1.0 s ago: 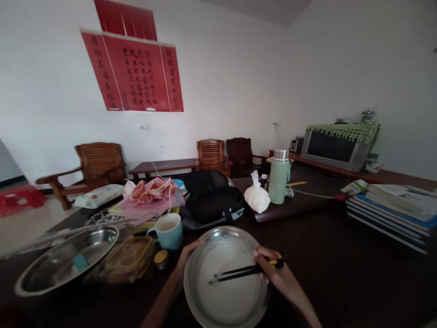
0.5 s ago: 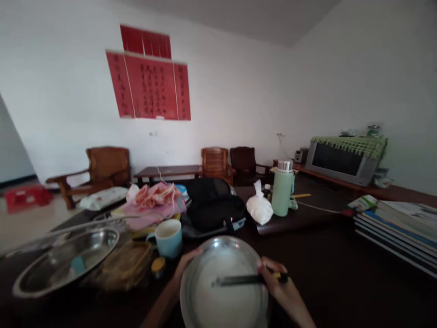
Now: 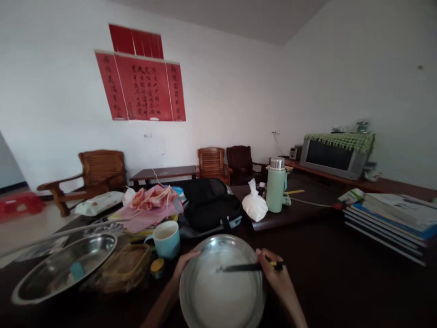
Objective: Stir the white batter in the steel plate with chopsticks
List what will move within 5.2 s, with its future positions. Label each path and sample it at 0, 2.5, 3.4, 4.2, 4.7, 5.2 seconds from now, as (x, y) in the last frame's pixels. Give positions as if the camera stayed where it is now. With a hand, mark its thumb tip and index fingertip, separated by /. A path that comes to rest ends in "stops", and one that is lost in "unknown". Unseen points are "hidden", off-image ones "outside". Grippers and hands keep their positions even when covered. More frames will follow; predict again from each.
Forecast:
pair of black chopsticks with yellow bands: (251, 267) (251, 284) (246, 271) (265, 270) (261, 275) (257, 266)
right hand: (258, 248)/(263, 268) (260, 255)/(263, 276) (252, 245)/(252, 265) (260, 231)/(262, 244) (262, 231)/(261, 247) (261, 231)/(258, 246)

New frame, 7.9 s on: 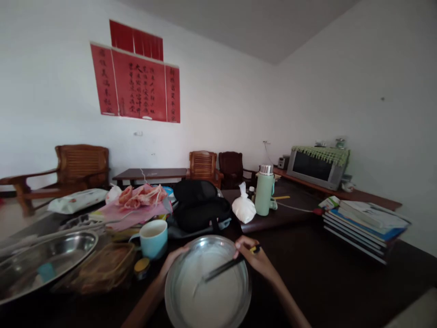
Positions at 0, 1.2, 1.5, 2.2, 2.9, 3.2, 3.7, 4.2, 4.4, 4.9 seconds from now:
pair of black chopsticks with yellow bands: (229, 265) (241, 256) (243, 260) (247, 261) (261, 267) (254, 252) (254, 250) (257, 254) (243, 268) (247, 256)
left hand: (190, 250)/(193, 255) (193, 253)/(201, 249) (193, 253)/(201, 249) (193, 252)/(198, 254) (193, 253)/(199, 252) stops
right hand: (236, 243)/(236, 256) (243, 241)/(244, 253) (246, 239)/(246, 252) (248, 237)/(249, 251) (254, 236)/(257, 248) (254, 233)/(257, 245) (255, 233)/(256, 242) (255, 232)/(254, 239) (246, 244)/(246, 249) (249, 241)/(250, 246)

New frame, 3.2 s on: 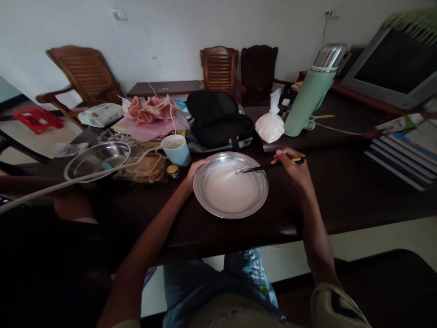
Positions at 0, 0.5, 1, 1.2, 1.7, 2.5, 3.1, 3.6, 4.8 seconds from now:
pair of black chopsticks with yellow bands: (271, 166) (272, 164) (275, 168) (258, 177) (263, 168) (261, 167) (268, 176) (261, 180) (267, 171)
right hand: (276, 150)/(276, 160) (277, 149)/(276, 158) (278, 149)/(274, 155) (265, 159)/(263, 163) (269, 156)/(268, 161) (269, 153)/(269, 162) (270, 155)/(271, 165) (264, 162)/(265, 170) (267, 160)/(268, 167)

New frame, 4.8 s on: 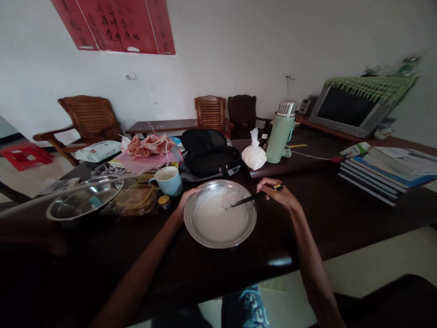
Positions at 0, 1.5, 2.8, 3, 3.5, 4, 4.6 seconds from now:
pair of black chopsticks with yellow bands: (255, 197) (246, 206) (250, 201) (238, 208) (239, 205) (239, 204) (242, 205)
right hand: (253, 187)/(255, 194) (251, 204)/(246, 205) (254, 196)/(251, 203) (246, 201)/(242, 206) (247, 200)/(242, 203) (246, 198)/(241, 205) (247, 194)/(245, 205)

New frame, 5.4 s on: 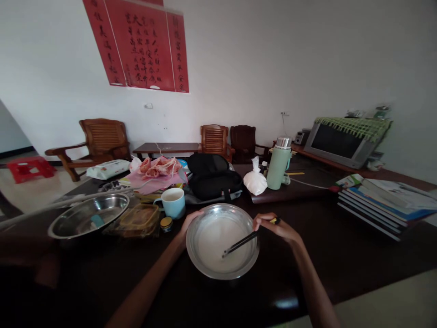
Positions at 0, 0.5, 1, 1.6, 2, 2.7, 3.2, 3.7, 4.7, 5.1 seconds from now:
pair of black chopsticks with yellow bands: (251, 236) (243, 234) (241, 232) (243, 227) (248, 236) (242, 225) (242, 233) (247, 237) (242, 235) (260, 237)
right hand: (254, 219)/(254, 232) (250, 223)/(248, 232) (247, 222)/(245, 229) (248, 219)/(247, 225) (253, 217)/(255, 227) (247, 218)/(247, 226) (247, 223)/(252, 231) (253, 230)/(255, 230) (249, 230)/(253, 229) (263, 231)/(268, 231)

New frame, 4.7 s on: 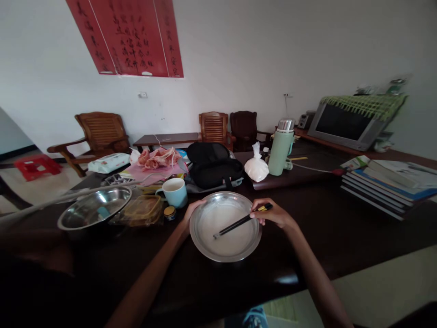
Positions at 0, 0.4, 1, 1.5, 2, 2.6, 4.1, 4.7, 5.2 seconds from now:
pair of black chopsticks with yellow bands: (243, 220) (261, 221) (242, 218) (245, 220) (248, 211) (255, 210) (260, 211) (251, 221) (247, 220)
right hand: (249, 215)/(253, 214) (263, 216)/(269, 215) (251, 215)/(256, 215) (254, 216)/(255, 218) (253, 209)/(252, 211) (259, 205)/(258, 211) (260, 200)/(265, 211) (255, 207)/(257, 215) (255, 209)/(253, 213)

